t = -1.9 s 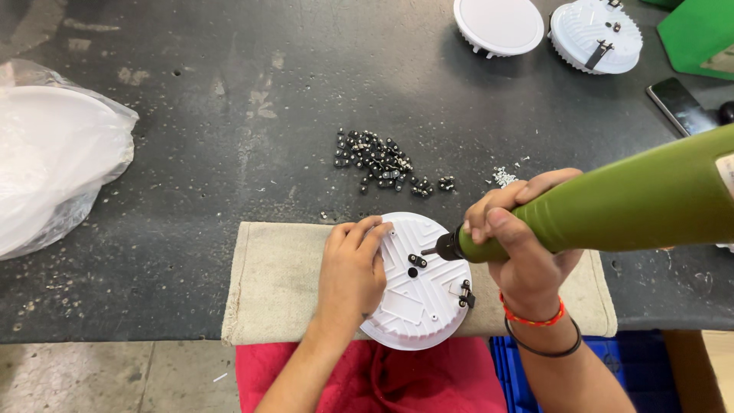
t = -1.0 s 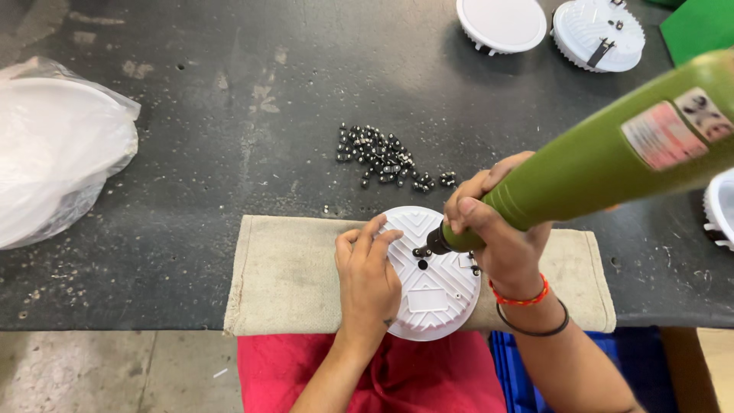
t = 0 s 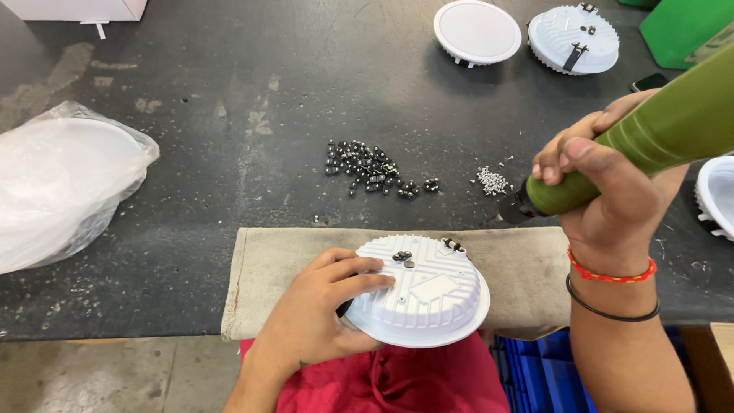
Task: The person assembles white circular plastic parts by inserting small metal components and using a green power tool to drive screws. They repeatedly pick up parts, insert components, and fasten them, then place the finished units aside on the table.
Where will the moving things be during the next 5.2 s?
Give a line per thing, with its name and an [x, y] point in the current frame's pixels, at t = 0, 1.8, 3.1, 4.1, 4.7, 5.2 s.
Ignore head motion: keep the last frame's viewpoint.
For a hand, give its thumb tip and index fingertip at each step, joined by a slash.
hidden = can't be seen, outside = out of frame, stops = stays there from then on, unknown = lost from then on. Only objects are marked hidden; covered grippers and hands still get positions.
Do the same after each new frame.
green electric screwdriver: [648, 135] [635, 119] stops
white round ribbed light housing: [415, 290] [397, 241] [372, 248] [390, 283] [414, 319] [421, 320]
translucent white diffuser disc: hidden [103, 182] [445, 280] [431, 331] [437, 329] hidden
left hand: [378, 339]/[388, 283] [176, 175]/[166, 163] [331, 242]/[321, 230] [393, 294]/[399, 250] [409, 372]/[410, 311] [412, 375]/[417, 313]
right hand: [584, 140]/[605, 137] [490, 225]/[491, 231] [497, 291]/[501, 272] [477, 324]/[476, 316] [429, 328]/[471, 296] [434, 326]/[475, 303]

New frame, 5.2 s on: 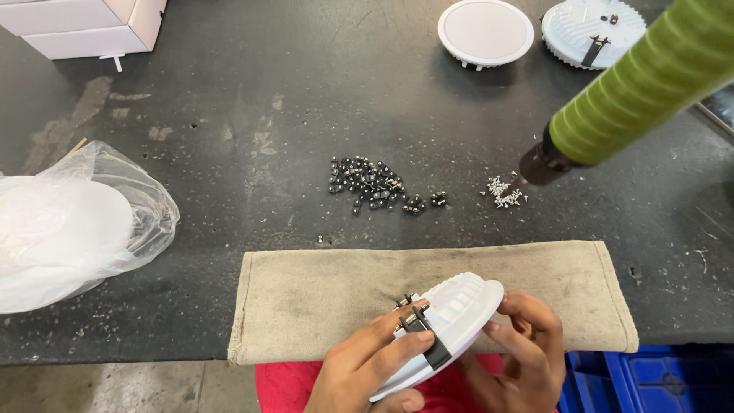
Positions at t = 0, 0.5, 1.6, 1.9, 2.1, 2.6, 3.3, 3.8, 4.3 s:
white round ribbed light housing: [442, 330] [427, 354] [404, 372] [407, 370] [410, 369] [406, 372] [422, 355] [429, 351] [426, 347]
left hand: [419, 404]/[426, 336] [423, 388]/[426, 335] [425, 399]/[417, 343] [415, 381]/[417, 337] [414, 393]/[428, 339] [400, 387]/[426, 348] [424, 390]/[449, 357] [430, 381]/[458, 357] [436, 378]/[471, 336]
right hand: [447, 345]/[488, 324] [457, 371]/[461, 334] [437, 380]/[439, 357] [432, 349]/[441, 348] [423, 316]/[443, 337] [415, 337]/[432, 343] [507, 199]/[512, 192] [508, 204]/[503, 204] [471, 368]/[468, 364]

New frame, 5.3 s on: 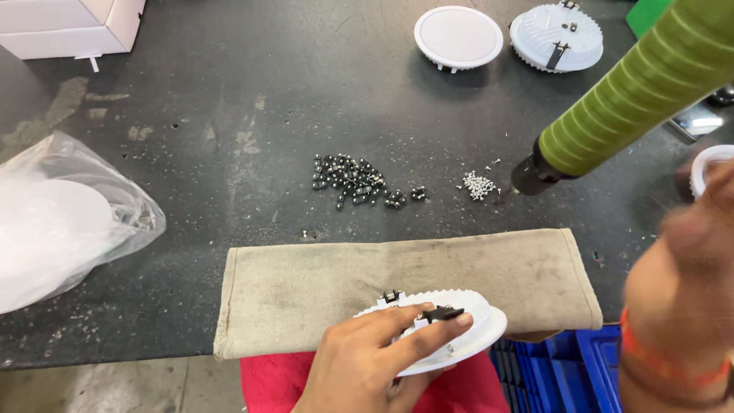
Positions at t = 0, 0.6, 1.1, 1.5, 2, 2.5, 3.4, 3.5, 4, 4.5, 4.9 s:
green electric screwdriver: [631, 98] [664, 320] [664, 317] [665, 288] [695, 172] [593, 51] stops
white round ribbed light housing: [434, 330] [440, 323] [443, 319] [444, 309] [432, 299] [383, 301] [403, 337] [401, 338] [396, 342] [408, 339] [411, 338]
small silver screw: [451, 349] [458, 334] [462, 326] [463, 312] hidden hidden hidden hidden hidden hidden hidden
left hand: [427, 365]/[465, 318] [441, 352]/[474, 299] [444, 349]/[481, 292] [443, 340]/[485, 277] [423, 326]/[443, 292] [323, 310]/[310, 271] [403, 368]/[421, 328] [407, 379]/[419, 318] [400, 376]/[408, 332] [401, 378]/[426, 340] [408, 371]/[434, 332]
right hand: [550, 213]/[551, 173] [700, 314]/[693, 278] [662, 326]/[680, 281] [611, 307]/[652, 271] [666, 231]/[642, 162] [428, 300]/[443, 276] [421, 311]/[437, 313] [418, 303]/[439, 313] [445, 327]/[432, 318] [504, 195]/[501, 186] [498, 200]/[497, 194]

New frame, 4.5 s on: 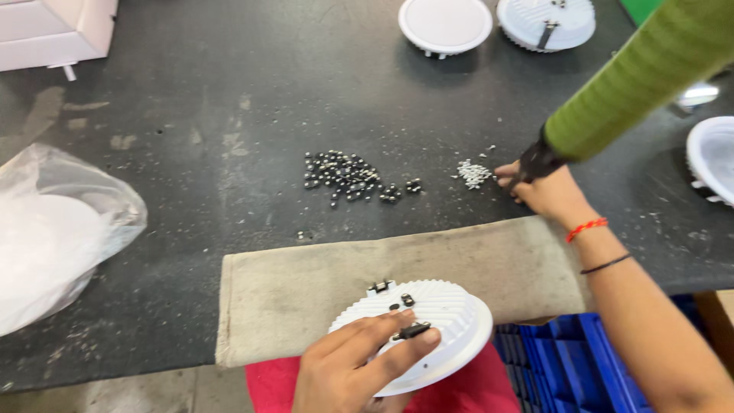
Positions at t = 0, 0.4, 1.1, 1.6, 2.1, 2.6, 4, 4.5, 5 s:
green electric screwdriver: [637, 78] [637, 78] [637, 78] [637, 78] [627, 36] [676, 225] [628, 32] stops
white round ribbed light housing: [413, 335] [415, 333] [417, 310] [425, 305] [438, 299] [445, 289] [413, 269] [392, 203] [447, 27]
small silver screw: hidden [488, 186] [467, 240] [441, 310] [447, 307] [465, 291] hidden hidden hidden
left hand: [408, 374]/[431, 335] [415, 366]/[438, 326] [423, 337]/[451, 276] [425, 337]/[462, 269] [432, 329]/[466, 262] [462, 310]/[479, 241] [412, 291]/[395, 235] [331, 277]/[288, 243] [356, 288]/[341, 272]
right hand: [501, 181]/[498, 172] [495, 186]/[494, 180] [465, 325]/[458, 312] [490, 314]/[464, 308] [551, 84]/[567, 66] [667, 242]/[674, 207] [602, 194]/[676, 90] [422, 221]/[413, 189] [445, 59]/[426, 26]

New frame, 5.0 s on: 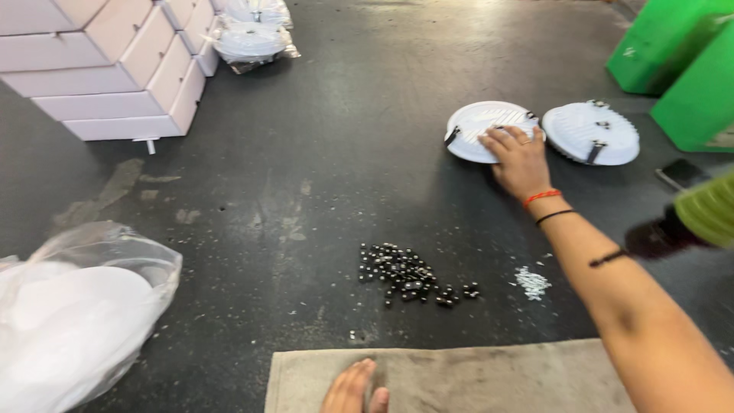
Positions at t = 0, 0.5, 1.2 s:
right hand: [487, 156]/[471, 128] [485, 169]/[482, 118] [484, 161]/[471, 116]

